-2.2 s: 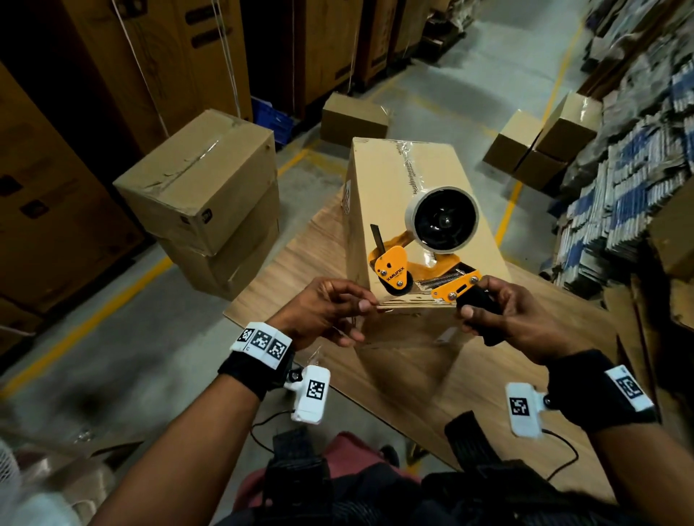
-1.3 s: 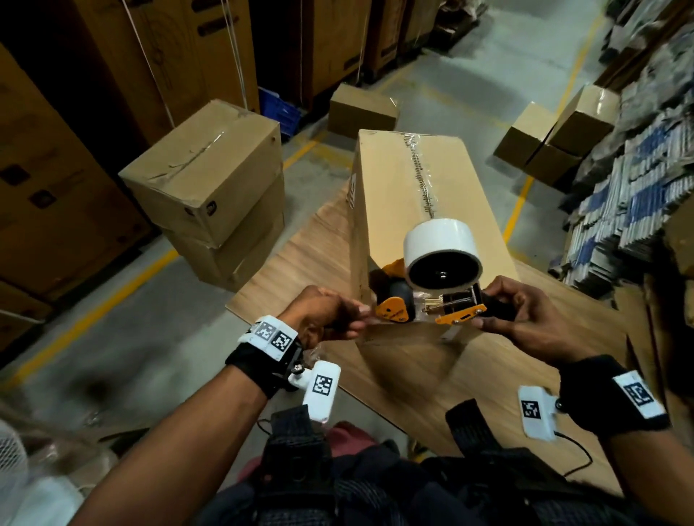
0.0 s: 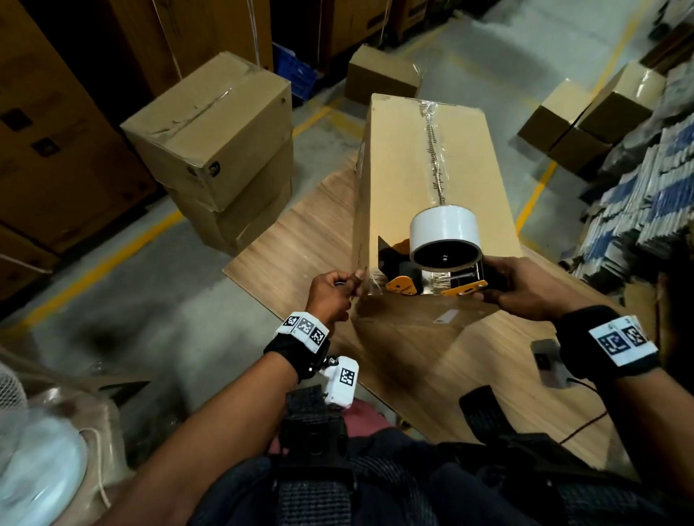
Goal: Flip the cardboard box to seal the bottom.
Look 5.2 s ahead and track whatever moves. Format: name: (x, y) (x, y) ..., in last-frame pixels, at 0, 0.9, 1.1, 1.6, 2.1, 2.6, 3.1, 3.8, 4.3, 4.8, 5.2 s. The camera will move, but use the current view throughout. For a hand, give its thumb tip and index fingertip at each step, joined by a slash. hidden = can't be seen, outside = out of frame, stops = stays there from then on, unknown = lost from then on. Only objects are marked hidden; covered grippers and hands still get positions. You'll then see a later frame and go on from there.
taped cardboard box: (434, 197) (458, 205) (463, 209) (510, 222) (516, 221) (542, 221) (586, 224) (631, 237) (607, 231) (641, 236) (668, 244)
orange tape dispenser with tape roll: (442, 264) (442, 266) (457, 272) (506, 282) (503, 275) (504, 275) (574, 272) (584, 279) (597, 280) (569, 298) (558, 299)
left hand: (360, 268)/(358, 284) (376, 261)/(358, 241) (377, 259)/(353, 242) (386, 259)/(363, 254) (379, 261)/(360, 257) (441, 334)/(433, 283) (440, 332)/(440, 279) (480, 330)/(476, 275) (507, 336)/(515, 282) (512, 335)/(515, 281) (516, 337)/(515, 282)
right hand: (479, 297)/(463, 273) (486, 296)/(466, 277) (503, 301)/(484, 284) (546, 310)/(532, 289) (538, 302)/(532, 288) (543, 302)/(531, 287) (606, 302)/(610, 289) (616, 314)/(621, 303) (633, 316)/(646, 306) (584, 336)/(578, 324) (573, 336)/(570, 328)

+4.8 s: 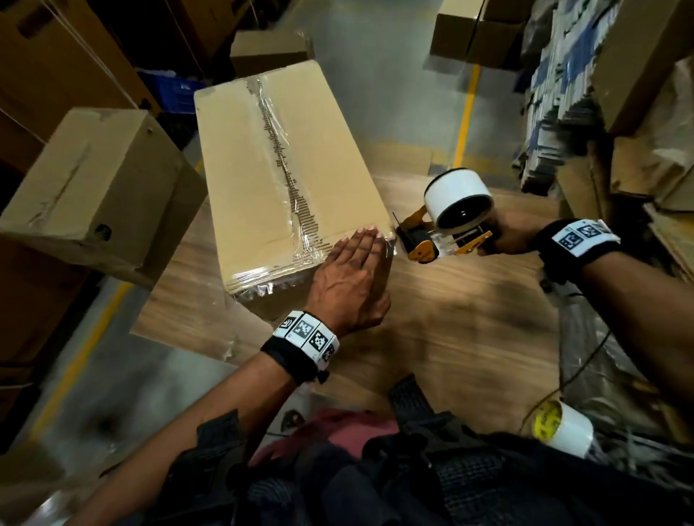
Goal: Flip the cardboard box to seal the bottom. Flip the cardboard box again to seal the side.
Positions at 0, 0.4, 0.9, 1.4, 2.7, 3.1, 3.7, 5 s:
taped cardboard box: (287, 187) (290, 186) (295, 184) (302, 190) (307, 201) (303, 206) (301, 210) (298, 213)
orange tape dispenser with tape roll: (453, 222) (446, 228) (461, 248) (452, 280) (456, 289) stops
left hand: (389, 291)/(377, 234) (391, 292)/(377, 234) (392, 288)/(380, 232) (391, 279)/(385, 235) (358, 262)/(384, 244) (336, 251)/(382, 243) (339, 247)/(380, 242) (342, 266)/(376, 236)
right hand: (481, 255)/(474, 244) (476, 258)/(469, 251) (495, 291)/(482, 292) (463, 328)/(468, 325) (369, 272)/(390, 248) (363, 281)/(398, 259) (391, 237)/(400, 234) (384, 241)/(417, 215)

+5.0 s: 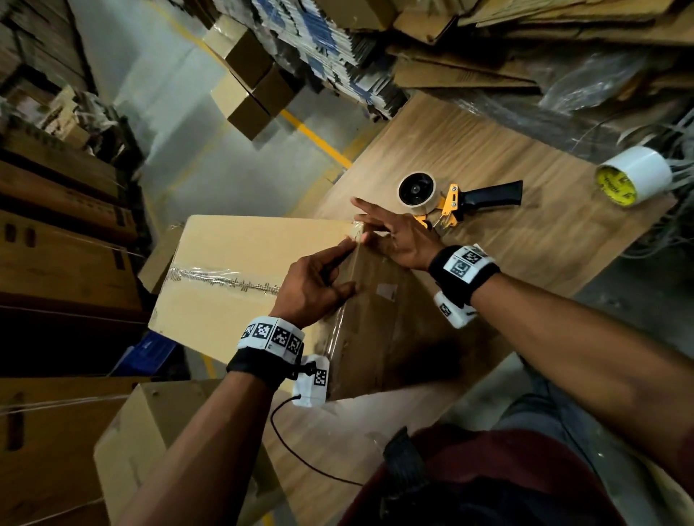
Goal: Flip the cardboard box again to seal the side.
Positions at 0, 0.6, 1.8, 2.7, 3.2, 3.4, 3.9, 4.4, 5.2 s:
taped cardboard box: (291, 295) (281, 298) (243, 313) (239, 326) (235, 332) (231, 331) (227, 337) (235, 320) (239, 316)
left hand: (359, 284)/(351, 240) (351, 302)/(344, 246) (322, 404)/(305, 355) (334, 392)/(305, 352) (324, 396)/(306, 360) (318, 395)/(305, 363) (318, 410)/(302, 391) (325, 390)/(309, 373) (309, 398)/(293, 380)
right hand: (360, 237)/(355, 198) (345, 276)/(340, 220) (329, 368)/(300, 324) (350, 389)/(305, 338) (337, 401)/(303, 344) (330, 380)/(305, 342) (319, 396)/(299, 365) (330, 365)/(309, 364) (357, 297)/(327, 279)

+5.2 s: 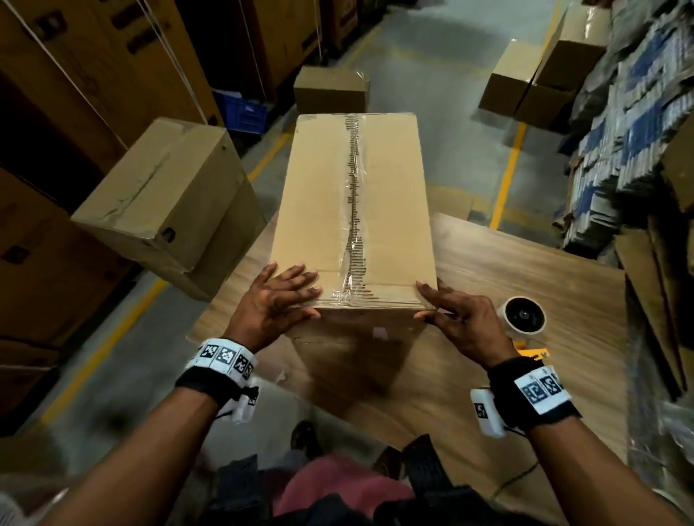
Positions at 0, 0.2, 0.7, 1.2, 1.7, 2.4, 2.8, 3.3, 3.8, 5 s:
taped cardboard box: (354, 217) (340, 222) (294, 230) (297, 227) (289, 231) (318, 229) (320, 220) (364, 214) (391, 211) (369, 215)
orange tape dispenser with tape roll: (525, 341) (525, 341) (525, 341) (525, 341) (525, 341) (525, 341) (525, 341) (525, 341) (516, 345) (466, 251)
left hand: (313, 308)/(317, 285) (282, 309)/(290, 285) (242, 296)/(239, 278) (314, 306)/(296, 292) (195, 322)/(211, 279) (257, 254)/(267, 246) (317, 321)/(303, 266) (342, 314)/(343, 273) (398, 303)/(390, 275) (391, 280)/(373, 233)
right hand: (417, 316)/(419, 280) (385, 329)/(389, 296) (324, 317)/(323, 300) (317, 285)/(318, 257) (361, 279)/(378, 238) (346, 332)/(350, 331) (371, 293)/(383, 266) (407, 327)/(407, 301) (527, 379)/(556, 370) (462, 311)/(463, 299)

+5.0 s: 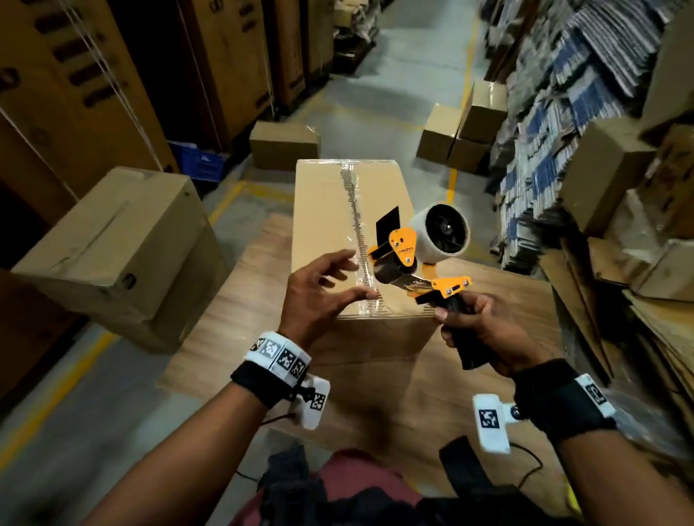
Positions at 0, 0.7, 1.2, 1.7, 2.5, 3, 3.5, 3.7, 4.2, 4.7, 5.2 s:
orange tape dispenser with tape roll: (428, 266) (390, 246) (387, 245) (377, 281) (386, 267) (377, 289) (374, 292) (368, 293) (367, 297) (373, 292) (378, 297)
left hand: (372, 293)/(352, 255) (332, 276)/(331, 273) (319, 275)/(334, 283) (307, 308)/(309, 306) (317, 293)/(321, 296) (263, 305)/(266, 311) (268, 309)/(268, 321) (275, 314)/(276, 326) (284, 318)/(286, 332) (276, 335)/(275, 349) (330, 356)/(319, 307)
right hand: (433, 313)/(431, 305) (395, 300)/(401, 288) (393, 299)/(398, 284) (394, 326)/(393, 303) (392, 312)/(394, 288) (403, 327)/(392, 302) (403, 322)/(395, 300) (402, 323)/(393, 303) (402, 325)/(391, 307) (407, 323)/(396, 305) (424, 319)/(416, 306)

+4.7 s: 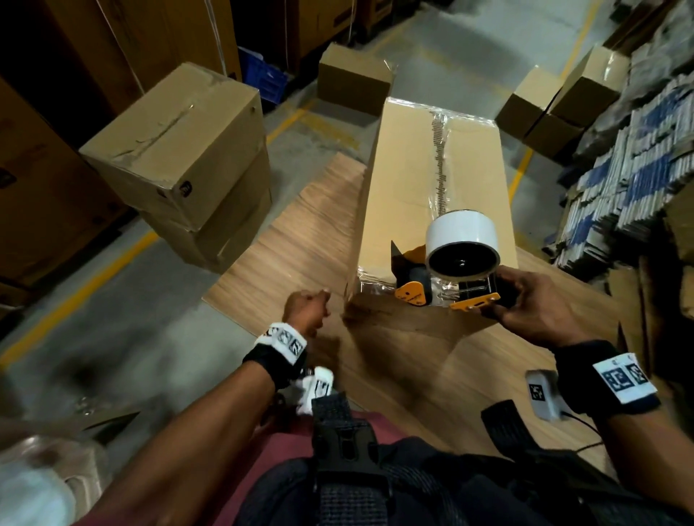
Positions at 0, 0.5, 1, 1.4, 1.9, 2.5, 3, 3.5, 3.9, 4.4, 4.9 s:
taped cardboard box: (434, 204) (451, 206) (465, 210) (470, 213) (476, 213) (484, 216) (500, 218) (508, 223) (511, 223) (508, 225) (516, 229)
orange tape dispenser with tape roll: (453, 269) (456, 276) (550, 290) (536, 291) (549, 294) (545, 297) (625, 314) (573, 316) (570, 307) (569, 337) (587, 349)
left hand: (331, 284)/(327, 297) (388, 321)/(388, 268) (394, 322)/(392, 265) (390, 323)/(390, 266) (392, 326)/(387, 267) (469, 344)/(464, 290) (471, 339)/(474, 285) (470, 338)/(474, 285) (469, 336)/(474, 285) (470, 336)/(473, 284) (475, 337)/(473, 285)
right hand: (481, 311)/(476, 289) (502, 312)/(499, 296) (567, 323)/(569, 291) (568, 322)/(567, 293) (571, 324)/(580, 318) (572, 326)/(580, 319) (646, 348)/(656, 344) (594, 354)/(585, 337) (604, 344)/(593, 332) (621, 366)/(616, 352) (585, 397)/(579, 388)

